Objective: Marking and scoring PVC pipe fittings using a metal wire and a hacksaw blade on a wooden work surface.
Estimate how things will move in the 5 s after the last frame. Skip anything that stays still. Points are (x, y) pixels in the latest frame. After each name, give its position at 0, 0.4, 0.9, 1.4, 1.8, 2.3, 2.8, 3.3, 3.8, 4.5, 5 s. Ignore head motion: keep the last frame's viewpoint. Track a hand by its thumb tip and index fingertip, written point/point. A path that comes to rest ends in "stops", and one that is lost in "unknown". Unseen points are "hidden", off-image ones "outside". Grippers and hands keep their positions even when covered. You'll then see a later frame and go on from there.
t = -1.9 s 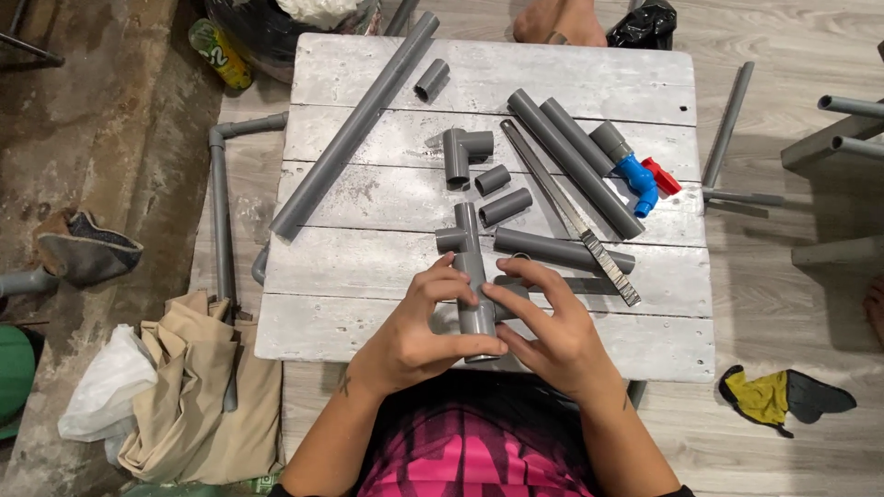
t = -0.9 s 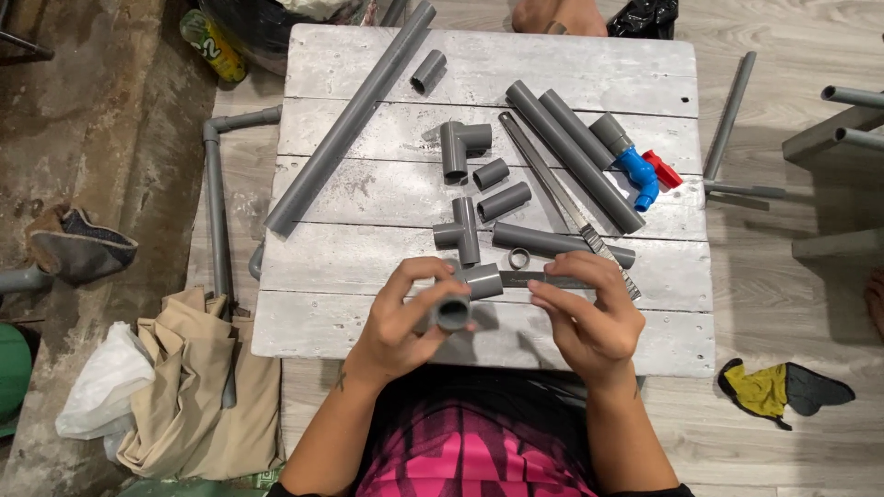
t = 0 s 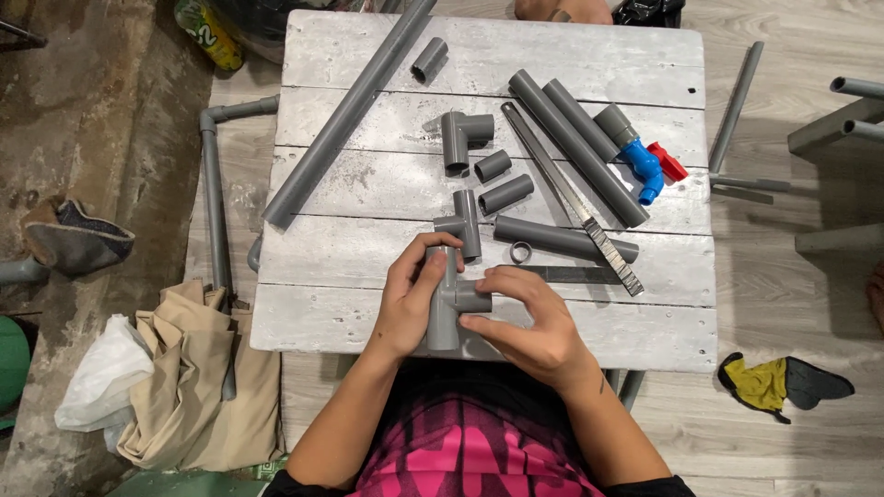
gray PVC tee fitting: (449, 297) (412, 271) (380, 257) (380, 253) (398, 245) (384, 243) (385, 238) (381, 239) (377, 235) stops
hacksaw blade with wrapped handle: (573, 200) (573, 200) (569, 200) (571, 198) (612, 150) (441, 221) (407, 248) (409, 260) (400, 249) (388, 235) (392, 240)
left hand: (441, 248)/(459, 245) (401, 229)/(422, 222) (371, 225)/(397, 206) (356, 220)/(396, 210) (360, 232)/(355, 214) (412, 256)/(385, 240) (409, 258)/(388, 224) (393, 256)/(382, 227) (379, 252)/(379, 223) (387, 238)/(382, 216) (386, 238)/(384, 214)
right hand: (467, 313)/(465, 319) (530, 287)/(512, 286) (590, 259)/(596, 244) (612, 255)/(605, 238) (644, 255)/(654, 231) (492, 313)/(487, 282) (464, 334)/(455, 293) (472, 348)/(460, 303) (464, 329)/(449, 279) (460, 308)/(440, 276) (461, 319)/(449, 304)

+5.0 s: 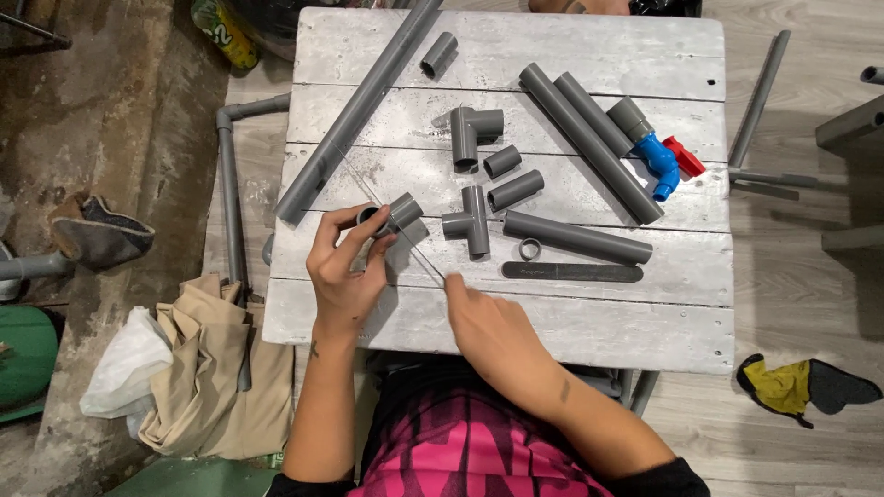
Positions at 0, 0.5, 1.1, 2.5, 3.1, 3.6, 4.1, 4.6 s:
gray PVC tee fitting: (384, 222) (380, 221) (386, 219) (392, 217) (395, 217) (399, 216) stops
hacksaw blade with wrapped handle: (399, 232) (413, 253) (421, 262) (396, 220) (393, 208) (468, 291) (474, 301) (490, 294)
left hand: (393, 230)/(390, 206) (387, 233)/(383, 204) (389, 232)/(384, 202) (401, 225)/(402, 195) (392, 234)/(403, 197) (401, 229)/(407, 198) (405, 229)/(412, 201) (409, 230)/(417, 198)
right hand: (470, 310)/(458, 296) (475, 339)/(479, 322) (480, 346)/(481, 329) (454, 290)/(452, 281) (452, 288)/(454, 272) (529, 367)/(543, 366) (541, 386)/(548, 378) (580, 379)/(588, 367)

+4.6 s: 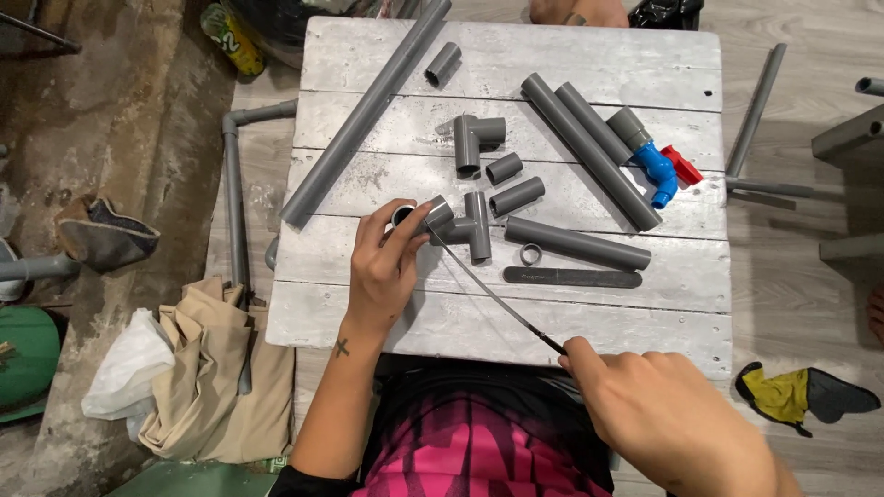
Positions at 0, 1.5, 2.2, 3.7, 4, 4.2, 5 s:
gray PVC tee fitting: (418, 220) (428, 223) (428, 230) (369, 263) (406, 287) (402, 256) (389, 285)
hacksaw blade with wrapped handle: (499, 298) (466, 108) (445, 83) (531, 237) (565, 260) (554, 268) (534, 320)
left hand: (420, 233)/(430, 202) (429, 229)/(427, 198) (421, 248)/(428, 226) (341, 267)/(331, 232) (387, 281)/(379, 259) (389, 250)/(386, 232) (386, 283)/(380, 270)
right hand: (588, 384)/(596, 373) (474, 14)/outside outside (655, 232)/(666, 253) (689, 249)/(680, 264) (668, 289)/(659, 294) (633, 343)/(618, 344)

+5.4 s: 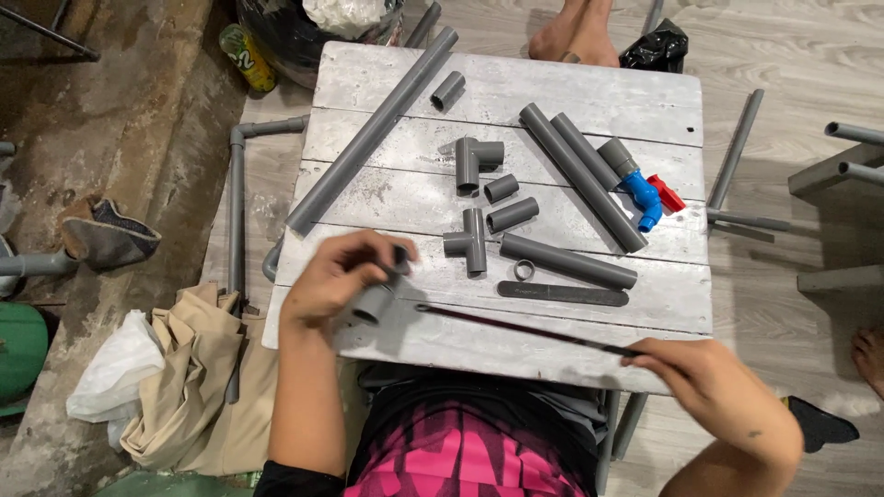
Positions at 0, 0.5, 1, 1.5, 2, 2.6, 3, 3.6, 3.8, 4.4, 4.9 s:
gray PVC tee fitting: (381, 283) (404, 239) (427, 245) (429, 244) (426, 241) (409, 226) stops
hacksaw blade with wrapped handle: (539, 331) (568, 245) (445, 251) (441, 256) (432, 249) (423, 244) (412, 233) (418, 243) (403, 218) (409, 226) (441, 270)
left hand: (384, 278)/(381, 266) (415, 252)/(391, 234) (430, 265)/(429, 222) (428, 263)/(429, 223) (421, 259)/(427, 224) (415, 236)/(406, 207) (412, 236)/(405, 204) (411, 233)/(404, 202) (414, 235)/(407, 204) (416, 237)/(413, 205) (416, 239)/(416, 205)
right hand: (645, 364)/(632, 366) (607, 350)/(590, 337) (490, 340)/(487, 301) (487, 354)/(485, 310) (478, 340)/(480, 316) (472, 321)/(474, 323) (466, 313)/(462, 306) (467, 319)/(467, 304) (449, 290)/(446, 280) (459, 297)/(453, 282) (496, 347)/(498, 337)

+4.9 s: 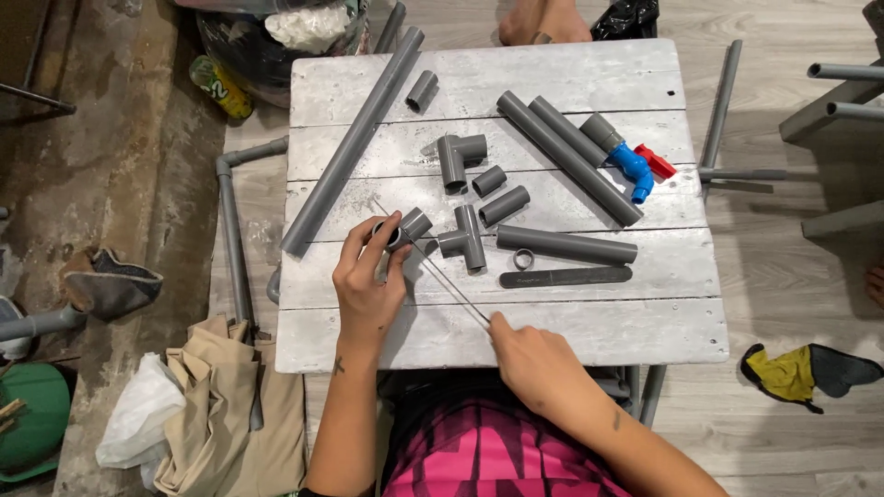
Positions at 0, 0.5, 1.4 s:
hacksaw blade with wrapped handle: (438, 271) (429, 260) (451, 286)
right hand: (502, 340)/(503, 330) (498, 330)/(490, 313) (503, 348)/(515, 340)

